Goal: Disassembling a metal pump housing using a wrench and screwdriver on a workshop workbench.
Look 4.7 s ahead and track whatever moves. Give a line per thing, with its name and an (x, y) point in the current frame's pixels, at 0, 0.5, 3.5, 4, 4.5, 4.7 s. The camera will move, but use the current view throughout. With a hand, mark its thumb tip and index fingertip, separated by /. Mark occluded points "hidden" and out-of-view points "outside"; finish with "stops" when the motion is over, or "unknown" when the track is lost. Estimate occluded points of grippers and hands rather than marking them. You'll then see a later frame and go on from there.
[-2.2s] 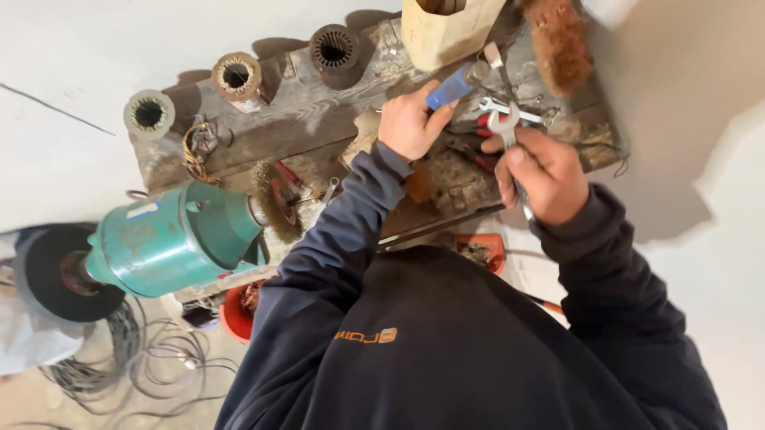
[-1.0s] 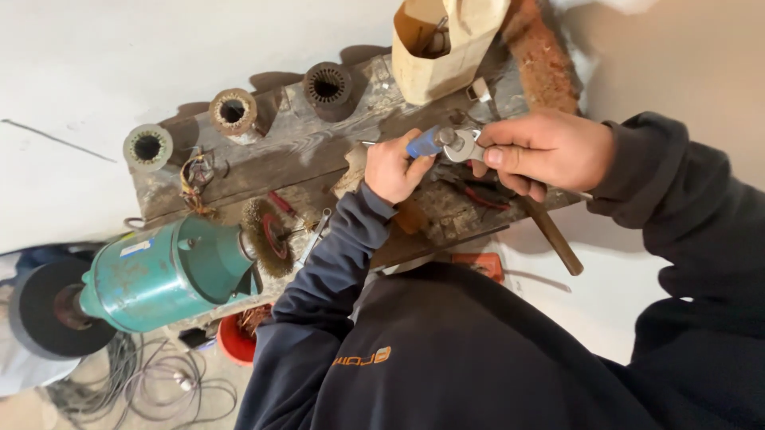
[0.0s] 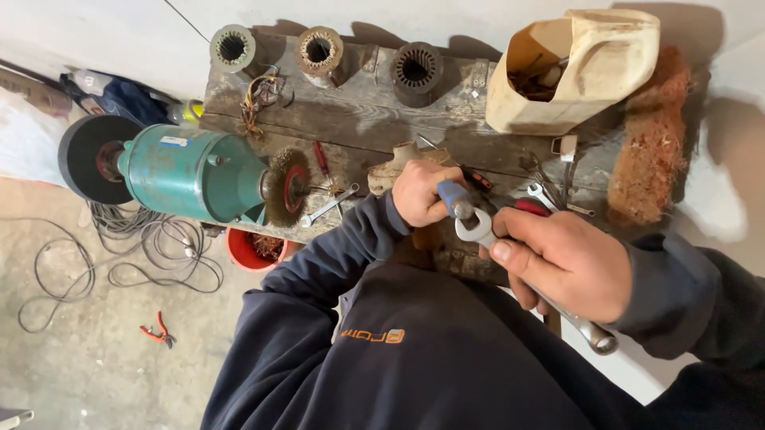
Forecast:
blue-handled screwdriver: (451, 193) (440, 208) hidden hidden (515, 80) (512, 90)
large silver combination wrench: (532, 277) (570, 265) hidden hidden hidden hidden
rusty pipe wrench: hidden hidden (417, 374) (474, 415) (534, 293) (543, 247)
right hand: (494, 245)/(494, 252) (557, 277)/(553, 274) (411, 377)/(413, 382) (489, 419)/(466, 410) (551, 299)/(520, 306) (560, 234)/(548, 246)

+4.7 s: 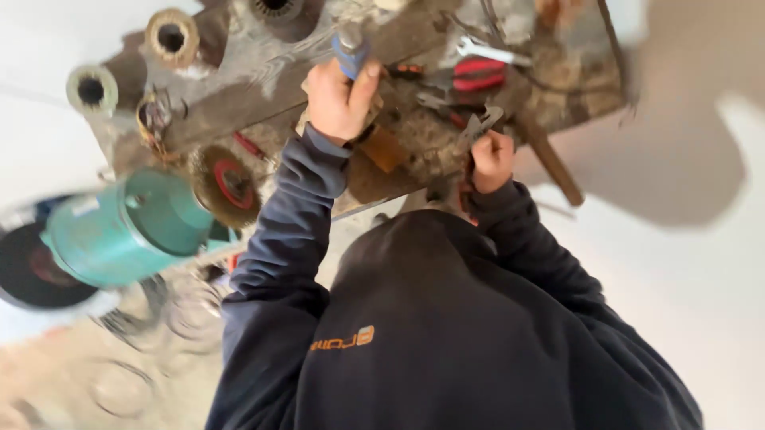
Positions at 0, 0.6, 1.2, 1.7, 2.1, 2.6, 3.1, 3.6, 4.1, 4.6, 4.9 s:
blue-handled screwdriver: (350, 57) (376, 70) (391, 85) (377, 92) (371, 95) (374, 92) (372, 94) stops
rusty pipe wrench: (475, 153) (457, 85) (442, 108) (423, 132) (407, 137) (406, 157) (408, 154) (405, 151) (401, 152) (407, 162) (406, 160)
left hand: (374, 63)/(372, 66) (384, 85)/(369, 63) (389, 96)/(378, 71) (386, 96)/(372, 82) (384, 100)/(369, 85) (385, 98)/(372, 76) (385, 97)/(371, 80) (385, 97)/(371, 83) (379, 99)/(368, 90) stops
right hand: (480, 134)/(479, 149) (465, 79)/(436, 87) (434, 110)/(447, 141) (426, 125)/(426, 163) (408, 124)/(420, 178) (403, 130)/(394, 146) (407, 133)/(393, 149) (403, 132)/(395, 146) (392, 132)/(400, 145) (404, 143)/(389, 149) (402, 144)/(396, 156)

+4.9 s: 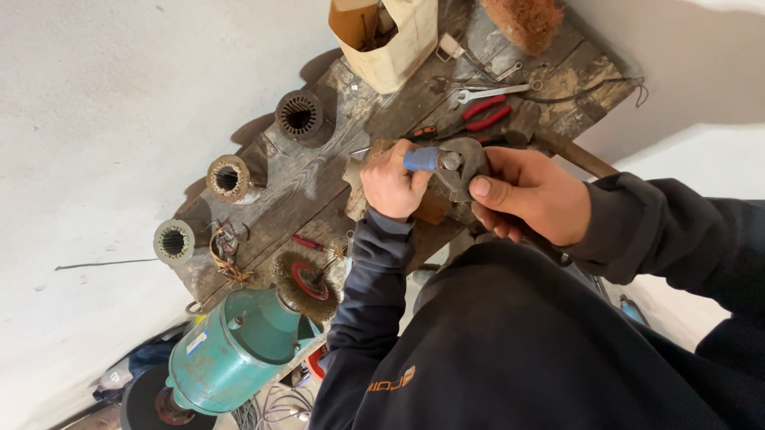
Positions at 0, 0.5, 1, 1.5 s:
right hand: (476, 185)/(470, 197) (474, 181)/(480, 198) (479, 182)/(476, 198) (484, 187)/(492, 200)

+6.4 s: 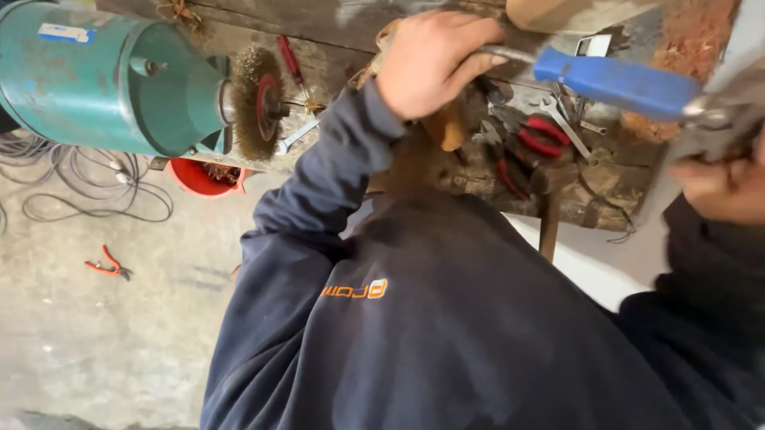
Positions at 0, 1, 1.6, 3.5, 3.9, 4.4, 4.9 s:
blue-handled screwdriver: (586, 76) (455, 198) (466, 195) (453, 226) (445, 226) (460, 252) (372, 270)
rusty pipe wrench: (722, 129) (520, 180) (519, 207) hidden (624, 181) (478, 280) hidden
dark open-end wrench: hidden (560, 87) (560, 87) hidden hidden (502, 269) (356, 331)
left hand: (496, 65)/(488, 47) (404, 217)/(402, 208) (458, 217)/(460, 189) (446, 245)/(444, 220) (445, 244)/(438, 220) (441, 269)/(456, 249) (358, 270)/(374, 259)
right hand: (673, 173)/(700, 137) (530, 190)/(511, 181) (529, 196)/(509, 207) (563, 111)/(571, 104) (623, 190)/(619, 179) (480, 281)/(470, 275) (350, 328)/(343, 329)

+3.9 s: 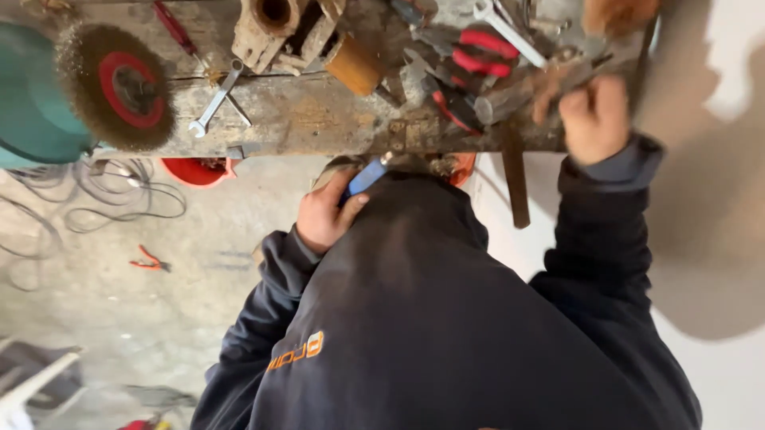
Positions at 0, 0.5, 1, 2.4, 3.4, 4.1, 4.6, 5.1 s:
blue-handled screwdriver: (363, 179) (404, 203) (342, 235) (251, 248) (285, 229) (288, 246) hidden hidden
rusty pipe wrench: (562, 84) (440, 230) hidden hidden hidden hidden hidden hidden
dark open-end wrench: hidden (464, 214) (360, 294) hidden hidden hidden hidden hidden
left hand: (366, 199)/(355, 173) (384, 225)/(401, 200) (324, 237)/(343, 223) (252, 258)/(239, 254) (286, 238)/(287, 229) (298, 249)/(301, 239) (292, 229)/(298, 215) (277, 221)/(284, 207)
right hand: (561, 95)/(557, 82) (441, 231)/(432, 226) (352, 292)/(347, 293) unknown

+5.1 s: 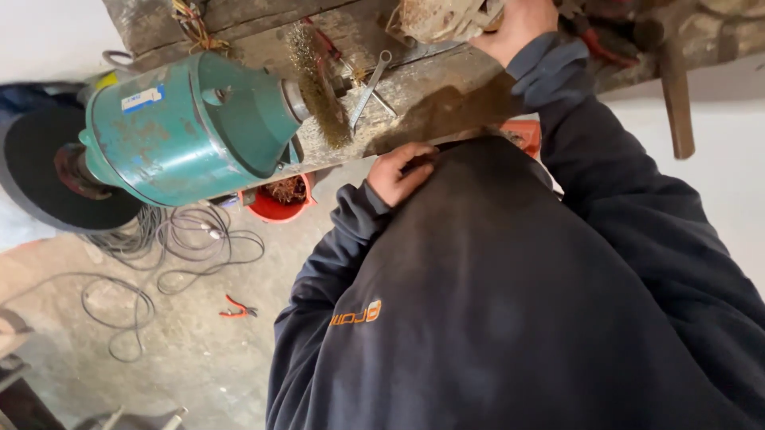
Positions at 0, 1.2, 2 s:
small silver combination wrench: (368, 92) (368, 92) (372, 117)
left hand: (429, 169)/(433, 151) (395, 123)/(366, 97) (372, 131)/(351, 98)

